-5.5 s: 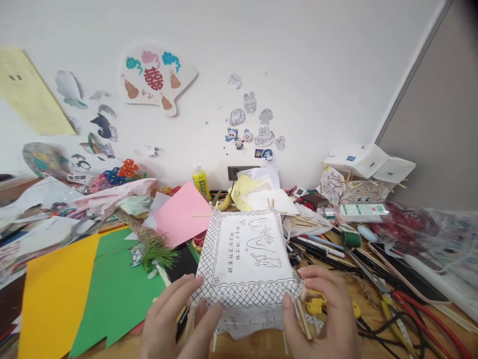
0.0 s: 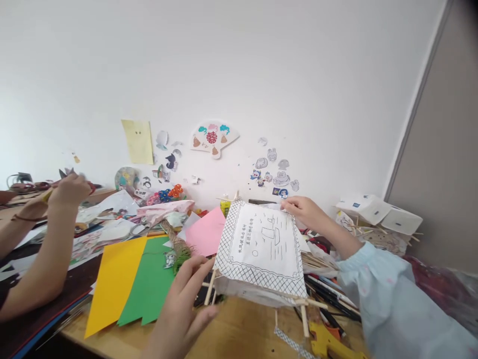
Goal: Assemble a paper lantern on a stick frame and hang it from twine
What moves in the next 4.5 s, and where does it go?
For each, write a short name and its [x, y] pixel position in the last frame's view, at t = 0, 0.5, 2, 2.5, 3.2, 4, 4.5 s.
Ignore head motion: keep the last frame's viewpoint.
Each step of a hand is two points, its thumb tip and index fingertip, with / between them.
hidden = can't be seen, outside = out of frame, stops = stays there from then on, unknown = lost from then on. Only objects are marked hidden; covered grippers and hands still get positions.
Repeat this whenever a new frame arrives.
paper lantern on stick frame: [261, 254] [254, 281] [255, 271] stops
left hand: [216, 299]/[216, 263] [212, 296]/[216, 280] [240, 278]/[242, 278] [241, 286]/[249, 281] [240, 286]/[247, 280] [235, 294]/[250, 280] [237, 300]/[250, 287]

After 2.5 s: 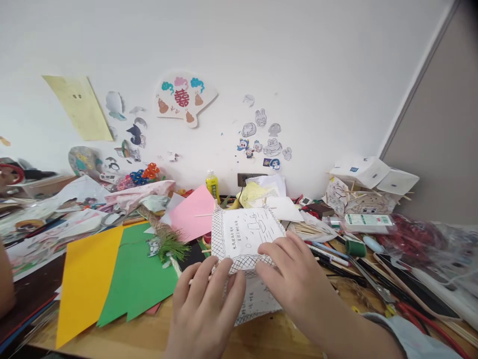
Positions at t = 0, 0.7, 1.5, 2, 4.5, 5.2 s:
paper lantern on stick frame: [249, 257] [249, 257] [249, 257] [250, 257] hidden [247, 269]
yellow hot glue gun: [319, 300] [319, 300] [319, 300] [319, 300] [319, 300] [331, 294]
left hand: [231, 286]/[241, 275] [229, 286]/[238, 273] [225, 292]/[242, 272] [228, 301]/[242, 281] unknown
right hand: [265, 262]/[263, 274] [281, 267]/[269, 262] [284, 283]/[269, 268] [298, 283]/[274, 270] [340, 310]/[329, 287] [344, 299]/[337, 284]

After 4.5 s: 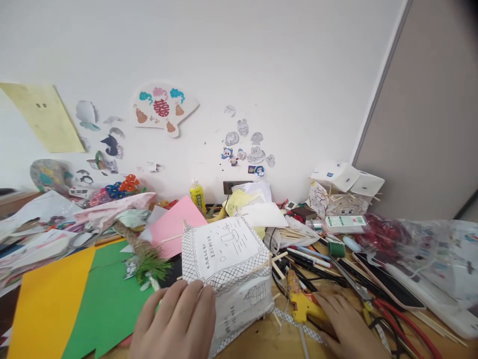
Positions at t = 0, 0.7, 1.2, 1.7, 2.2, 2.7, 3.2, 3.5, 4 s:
paper lantern on stick frame: hidden [226, 287] [240, 278] [233, 282] [230, 280] [231, 278] [235, 277] stops
yellow hot glue gun: [306, 305] [314, 300] [310, 308] [302, 325] [286, 314] [279, 306] [287, 306] [294, 306] [309, 303]
right hand: [323, 316]/[313, 294] [327, 304]/[320, 289] unknown

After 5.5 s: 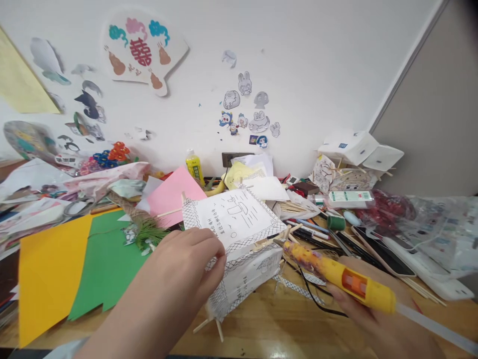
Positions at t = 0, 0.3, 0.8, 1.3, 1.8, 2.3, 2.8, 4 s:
yellow hot glue gun: [340, 275] [342, 296] [327, 293] [310, 307] [313, 311] [323, 307] [331, 303] [320, 312]
left hand: [219, 252]/[218, 269] [223, 254]/[221, 272] [224, 280]/[227, 281] [222, 302]/[226, 288] [224, 298]/[226, 284] [225, 305]/[225, 287] stops
right hand: [330, 281]/[340, 294] [344, 298]/[333, 279] [322, 291]/[320, 273] [309, 308]/[305, 284] [317, 318]/[311, 291] unknown

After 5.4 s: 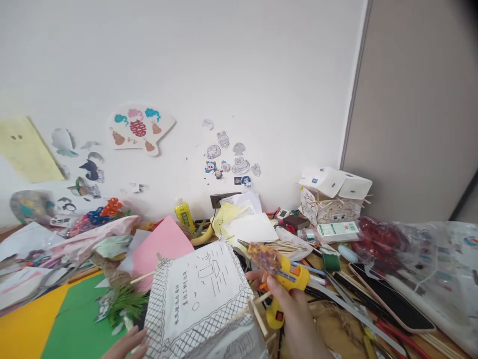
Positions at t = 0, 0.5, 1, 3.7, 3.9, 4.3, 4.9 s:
paper lantern on stick frame: hidden hidden hidden [259, 268] [262, 257] [259, 247] [252, 196]
yellow hot glue gun: [279, 269] [266, 300] [295, 278] [260, 338] stops
right hand: [267, 272]/[257, 275] [256, 311]/[246, 311] [294, 287]/[292, 278] [322, 266]/[315, 257] [323, 225]/[315, 222] [271, 188]/[273, 195] [279, 144]/[274, 157]

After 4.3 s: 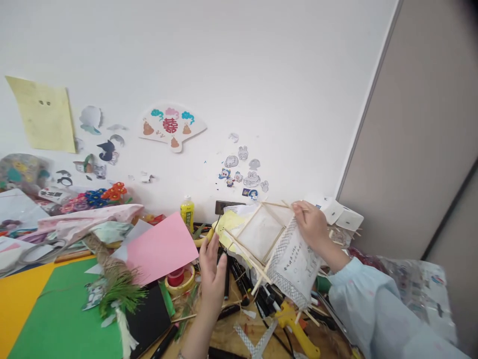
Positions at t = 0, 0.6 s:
paper lantern on stick frame: [276, 254] [272, 208]
left hand: [223, 253]/[209, 238] [258, 265]/[260, 280]
right hand: [295, 204]/[291, 211] [305, 171]/[295, 180]

